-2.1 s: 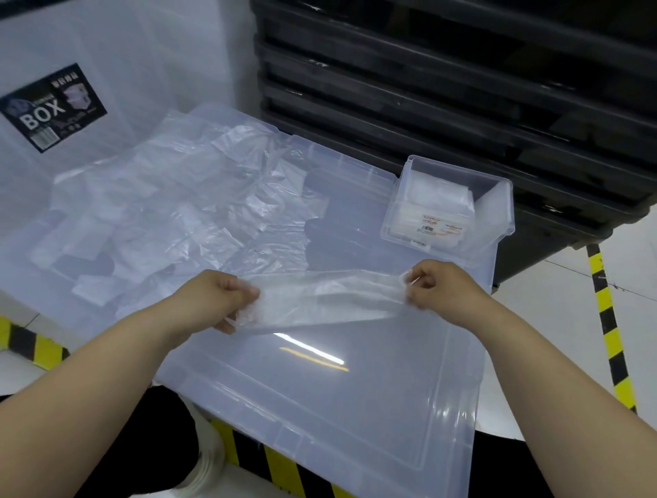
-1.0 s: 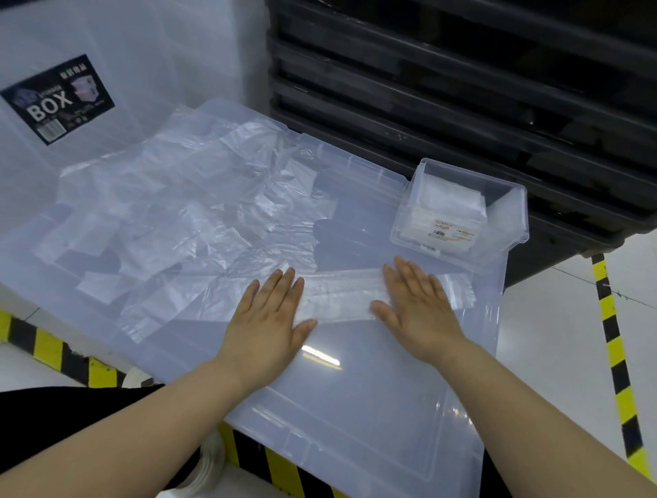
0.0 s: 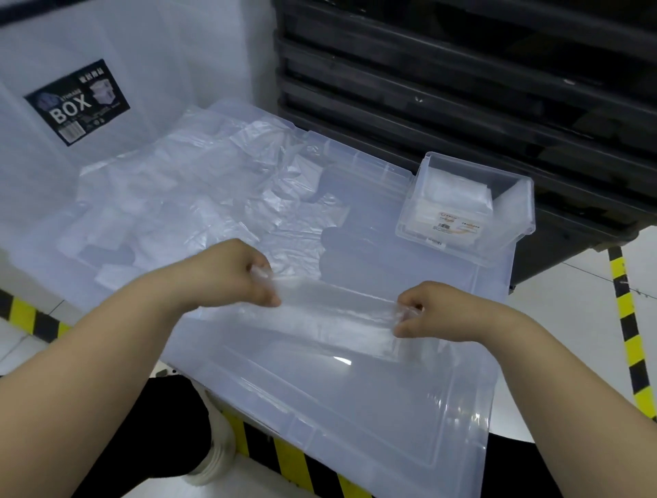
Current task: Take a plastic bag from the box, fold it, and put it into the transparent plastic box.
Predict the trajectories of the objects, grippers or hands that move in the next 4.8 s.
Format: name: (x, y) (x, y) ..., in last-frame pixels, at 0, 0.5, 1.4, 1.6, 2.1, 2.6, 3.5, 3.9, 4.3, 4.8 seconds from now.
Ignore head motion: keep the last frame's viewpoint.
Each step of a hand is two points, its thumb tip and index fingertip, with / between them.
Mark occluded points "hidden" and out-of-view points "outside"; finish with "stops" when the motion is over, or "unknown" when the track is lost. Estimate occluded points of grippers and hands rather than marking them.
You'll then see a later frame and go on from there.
translucent white plastic bag: (331, 320) (365, 286) (370, 303) (370, 297) (370, 299) (369, 285) (364, 277) (351, 272) (342, 264) (344, 272)
left hand: (282, 299)/(270, 292) (330, 191)/(326, 166) (344, 358)/(351, 350) (343, 357)/(350, 346) (358, 364)/(339, 357) (352, 314)/(350, 328) (362, 318)/(359, 293) (364, 366)/(355, 334) (356, 358)/(339, 309) (333, 320)/(341, 313)
right hand: (388, 328)/(413, 324) (377, 308)/(392, 320) (381, 403)/(366, 365) (390, 396)/(385, 389) (349, 359)/(355, 364) (388, 282)/(376, 303) (371, 288)/(366, 297) (361, 270)/(363, 260) (368, 336)/(362, 330) (362, 323)/(362, 328)

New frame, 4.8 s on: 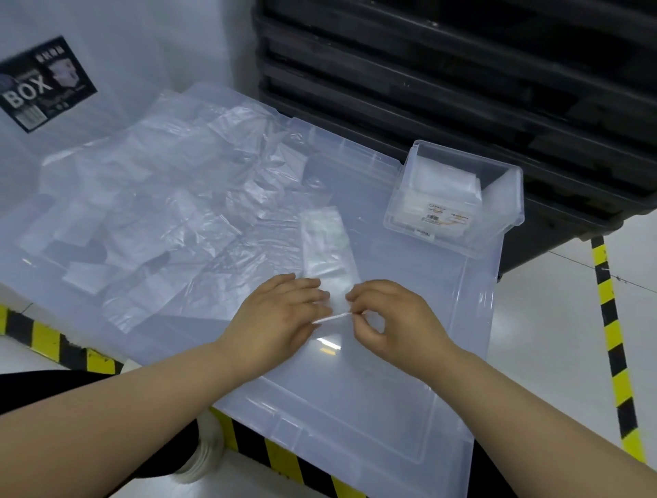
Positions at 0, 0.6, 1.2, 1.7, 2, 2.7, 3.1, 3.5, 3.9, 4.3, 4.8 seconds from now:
translucent white plastic bag: (331, 267) (343, 285) (340, 292) (334, 292) (338, 292) (339, 305) (344, 273) (356, 260) (406, 240) (531, 165) (516, 178)
left hand: (319, 317)/(327, 309) (323, 279)/(328, 282) (328, 309)/(322, 284) (338, 319)/(333, 251) (346, 308)/(327, 254) (331, 286)/(319, 274) (336, 260)/(325, 262) (346, 255)/(337, 242) (373, 236)/(365, 209) (448, 212)/(447, 166) (448, 214)/(446, 178)
right hand: (349, 320)/(350, 324) (353, 295)/(356, 308) (347, 289)/(354, 302) (340, 282)/(342, 259) (342, 275)/(351, 238) (351, 285)/(355, 276) (358, 263)/(376, 238) (364, 256)/(359, 248) (418, 229)/(420, 238) (544, 154)/(546, 156) (531, 145)/(545, 148)

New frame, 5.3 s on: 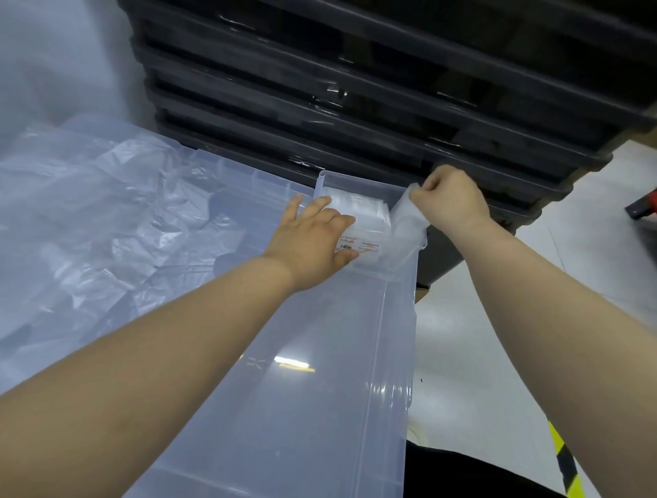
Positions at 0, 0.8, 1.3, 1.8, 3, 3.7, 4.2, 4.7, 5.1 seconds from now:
translucent white plastic bag: hidden hidden (60, 285) (63, 285) (43, 306) (159, 345) (177, 360) (200, 346) (197, 354)
left hand: (359, 242)/(355, 207) (285, 319)/(283, 275) (82, 322)/(56, 270) (5, 289)/(10, 280) (86, 344)/(84, 276) (127, 450)/(176, 407) (216, 496)/(242, 440) (189, 463)/(194, 455) (141, 410)/(115, 424)
right hand: (411, 186)/(420, 196) (297, 278)/(297, 259) (240, 338)/(253, 277) (240, 348)/(252, 283) (101, 300)/(119, 311) (283, 368)/(278, 367) (253, 439)/(261, 427) (296, 438)/(279, 418) (289, 372)/(290, 373)

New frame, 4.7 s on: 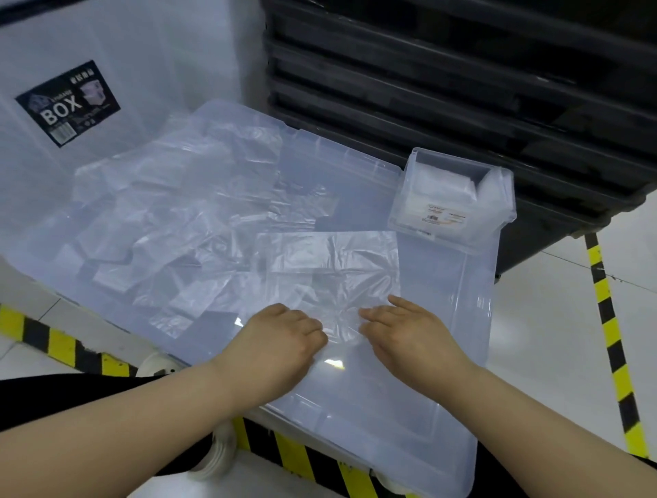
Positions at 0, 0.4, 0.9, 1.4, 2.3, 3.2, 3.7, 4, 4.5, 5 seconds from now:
translucent white plastic bag: (308, 285) (310, 288) (308, 293) (301, 280) (301, 275) (301, 273) (310, 277) (304, 278) (314, 277) (317, 274)
left hand: (299, 370)/(302, 366) (270, 322)/(251, 329) (283, 263)/(283, 254) (328, 303)/(312, 304) (333, 305)/(314, 304) (272, 319)/(277, 300) (266, 274)/(249, 291) (240, 238)/(231, 228) (331, 295)/(325, 248) (317, 257)/(309, 235)
right hand: (379, 372)/(367, 351) (382, 312)/(380, 316) (371, 296)/(372, 307) (377, 303)/(377, 285) (370, 283)/(373, 269) (370, 304)/(362, 266) (395, 274)/(391, 283) (392, 268)/(389, 274) (384, 260)/(397, 229) (371, 274)/(373, 242)

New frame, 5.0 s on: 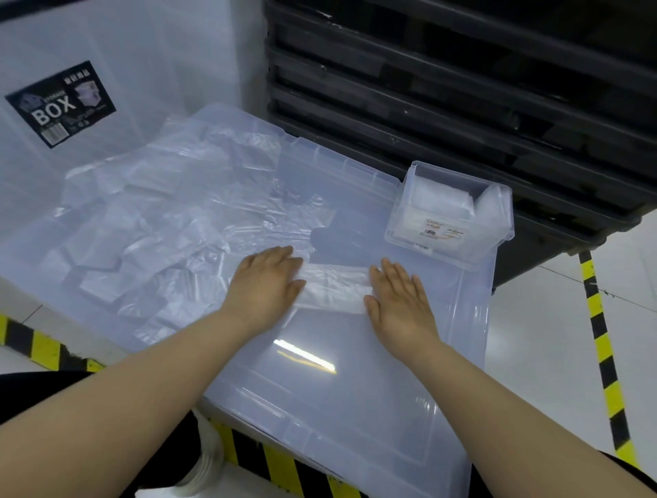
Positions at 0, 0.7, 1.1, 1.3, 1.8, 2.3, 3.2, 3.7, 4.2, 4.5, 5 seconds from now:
translucent white plastic bag: (313, 286) (317, 293) (308, 291) (315, 289) (332, 294) (328, 302) (326, 309) (326, 304) (330, 306) (332, 300) (333, 281)
left hand: (313, 270)/(305, 246) (305, 294)/(289, 281) (302, 293)/(293, 295) (312, 276)/(315, 282) (307, 307)/(294, 274) (311, 338)/(331, 291) (289, 390)/(304, 346) (304, 390)/(318, 332) (317, 367)/(317, 370) (318, 342)/(311, 349) (313, 304)/(314, 289)
right hand: (367, 288)/(370, 255) (378, 294)/(374, 262) (386, 281)/(386, 247) (371, 297)/(366, 262) (352, 322)/(330, 285) (347, 319)/(329, 279) (327, 443)/(317, 401) (316, 387)/(315, 398) (335, 371)/(312, 352) (346, 340)/(335, 341) (338, 310)/(338, 298)

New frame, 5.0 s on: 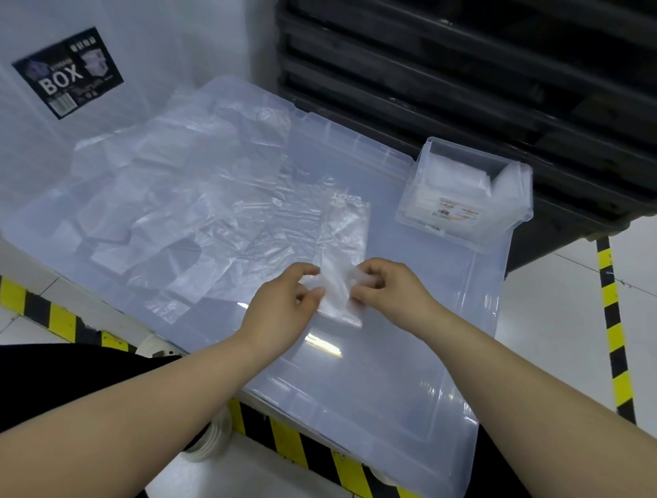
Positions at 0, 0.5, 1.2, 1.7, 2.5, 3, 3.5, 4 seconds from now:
translucent white plastic bag: (342, 259) (342, 251) (346, 255) (349, 249) (344, 256) (350, 270) (341, 273) (340, 279)
left hand: (321, 281)/(322, 267) (328, 299)/(328, 269) (327, 284)/(328, 260) (327, 309)/(334, 290) (331, 301)/(330, 291) (335, 279)/(335, 297) (330, 270)/(321, 248) (341, 294)/(331, 285)
right hand: (346, 289)/(346, 276) (350, 252)/(346, 262) (352, 274)/(350, 253) (351, 301)/(353, 292) (360, 304)/(349, 298) (366, 294)/(372, 305) (364, 261)/(365, 279) (358, 258)/(359, 269)

